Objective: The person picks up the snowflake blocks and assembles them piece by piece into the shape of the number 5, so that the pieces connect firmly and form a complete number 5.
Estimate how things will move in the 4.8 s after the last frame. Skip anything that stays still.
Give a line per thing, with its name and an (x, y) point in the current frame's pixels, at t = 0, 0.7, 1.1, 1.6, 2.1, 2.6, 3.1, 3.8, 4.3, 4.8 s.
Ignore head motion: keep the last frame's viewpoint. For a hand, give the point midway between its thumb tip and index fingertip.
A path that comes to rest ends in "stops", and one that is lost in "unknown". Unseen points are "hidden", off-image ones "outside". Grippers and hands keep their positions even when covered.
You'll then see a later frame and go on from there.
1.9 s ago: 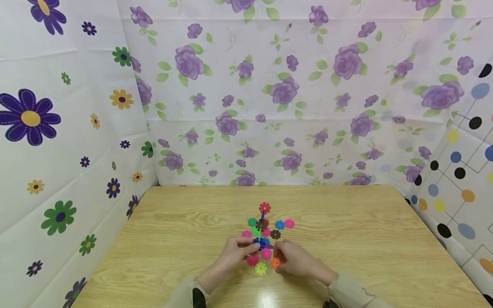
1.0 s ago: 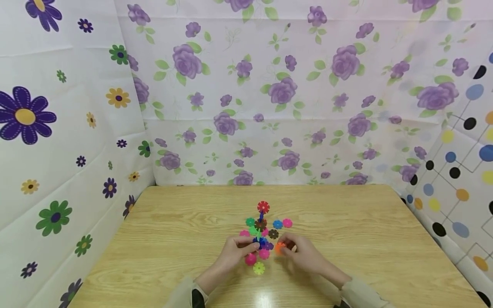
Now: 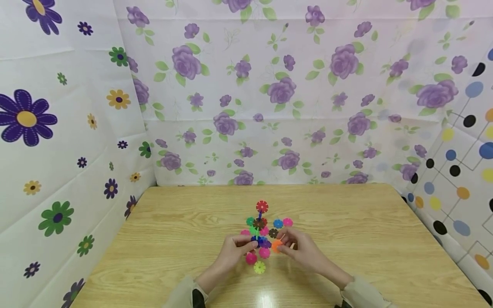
multicolored snowflake block assembly: (258, 230) (259, 230) (259, 230) (261, 231) (261, 228) (253, 230) (248, 231) (238, 228) stops
orange snowflake block: (277, 246) (276, 246) (276, 247) (276, 249) (274, 245) (269, 244) (265, 244) (255, 239) stops
left hand: (254, 238) (257, 240) (257, 242) (258, 242) (257, 237) (265, 241) (260, 240) (249, 235) stops
right hand: (273, 242) (273, 243) (273, 243) (272, 245) (270, 241) (265, 241) (263, 238) (265, 244) (261, 250) (261, 251)

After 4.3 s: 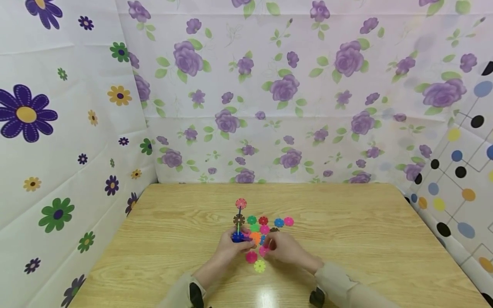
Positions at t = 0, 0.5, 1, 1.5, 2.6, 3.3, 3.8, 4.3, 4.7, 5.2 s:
pink snowflake block: (263, 252) (265, 251) (267, 252) (272, 248) (270, 240) (270, 242) (270, 242) (263, 239) (258, 237) (258, 235)
right hand: (261, 249) (262, 250) (264, 249) (269, 244) (266, 238) (267, 241) (266, 242) (260, 238) (261, 240) (259, 260)

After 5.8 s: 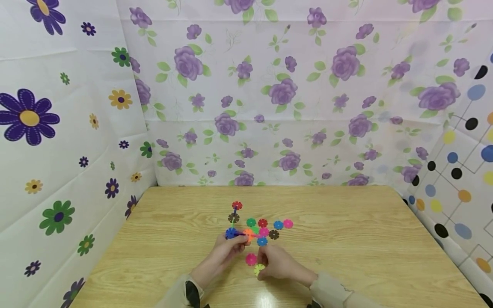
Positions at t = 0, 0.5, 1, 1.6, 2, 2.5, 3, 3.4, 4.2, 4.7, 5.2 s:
multicolored snowflake block assembly: (233, 226) (231, 226) (232, 226) (236, 226) (237, 226) (238, 225) (248, 220) (251, 220) (251, 218) (250, 217) (247, 214)
yellow snowflake block: (259, 269) (262, 265) (268, 254) (271, 242) (270, 242) (270, 243) (263, 252) (262, 251) (261, 247) (257, 245) (254, 242)
left hand: (245, 233) (243, 233) (243, 233) (247, 233) (248, 235) (249, 233) (252, 230) (252, 231) (257, 245) (254, 244) (251, 242)
right hand: (256, 268) (260, 258) (264, 247) (267, 234) (267, 235) (267, 237) (262, 248) (261, 247) (260, 243) (272, 238) (282, 237)

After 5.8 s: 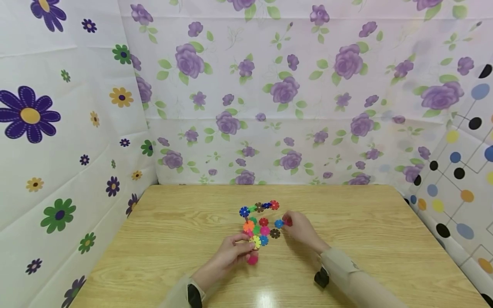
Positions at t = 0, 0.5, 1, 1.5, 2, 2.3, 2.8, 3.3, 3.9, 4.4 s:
light blue snowflake block: (280, 224) (280, 225) (283, 229) (281, 230) (274, 233) (268, 237) (267, 238) stops
right hand: (279, 222) (277, 224) (281, 228) (278, 229) (270, 230) (267, 234) (265, 235) (267, 237) (268, 241) (268, 242)

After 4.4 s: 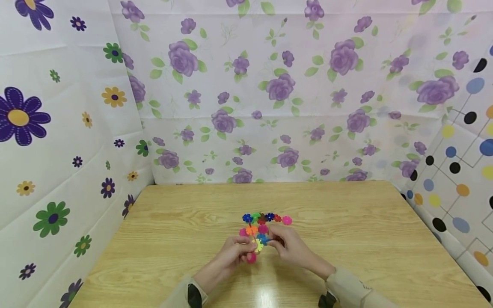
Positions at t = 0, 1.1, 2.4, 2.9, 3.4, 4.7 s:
multicolored snowflake block assembly: (252, 217) (251, 212) (239, 213) (239, 213) (242, 211) (247, 208)
orange snowflake block: (252, 230) (253, 227) (240, 228) (240, 228) (242, 228) (247, 226)
yellow snowflake block: (258, 246) (257, 241) (246, 247) (247, 249) (248, 244) (252, 241)
light blue snowflake block: (265, 240) (266, 241) (254, 245) (254, 245) (256, 244) (261, 243)
left hand: (254, 242) (261, 239) (248, 234) (247, 235) (250, 235) (254, 236)
right hand: (266, 240) (266, 239) (269, 234) (268, 231) (270, 231) (265, 235)

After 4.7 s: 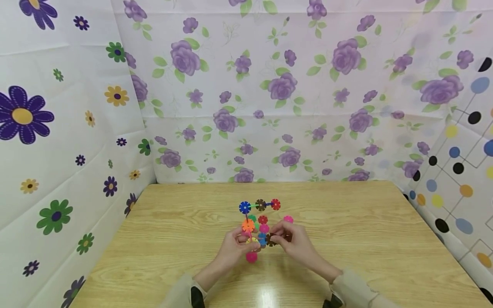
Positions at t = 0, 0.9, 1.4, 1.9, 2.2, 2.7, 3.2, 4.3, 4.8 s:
multicolored snowflake block assembly: (249, 208) (246, 212) (244, 210) (238, 216) (234, 217) (239, 221) (256, 237) stops
orange snowflake block: (248, 226) (246, 229) (249, 226) (247, 227) (245, 225) (252, 224) (265, 228) (265, 232) (263, 233)
yellow snowflake block: (253, 240) (253, 244) (260, 239) (262, 238) (263, 231) (268, 224) (280, 221) (277, 219) (276, 219)
light blue snowflake block: (262, 242) (261, 242) (267, 232) (266, 229) (264, 221) (269, 214) (276, 211) (270, 210) (268, 210)
brown snowflake block: (271, 240) (270, 241) (273, 226) (269, 221) (265, 212) (268, 205) (270, 202) (264, 203) (262, 205)
left hand: (255, 236) (257, 237) (260, 229) (260, 226) (257, 220) (265, 228) (255, 223) (264, 203) (261, 204)
right hand: (267, 234) (266, 234) (270, 221) (263, 226) (260, 228) (266, 220) (277, 216) (274, 215) (276, 212)

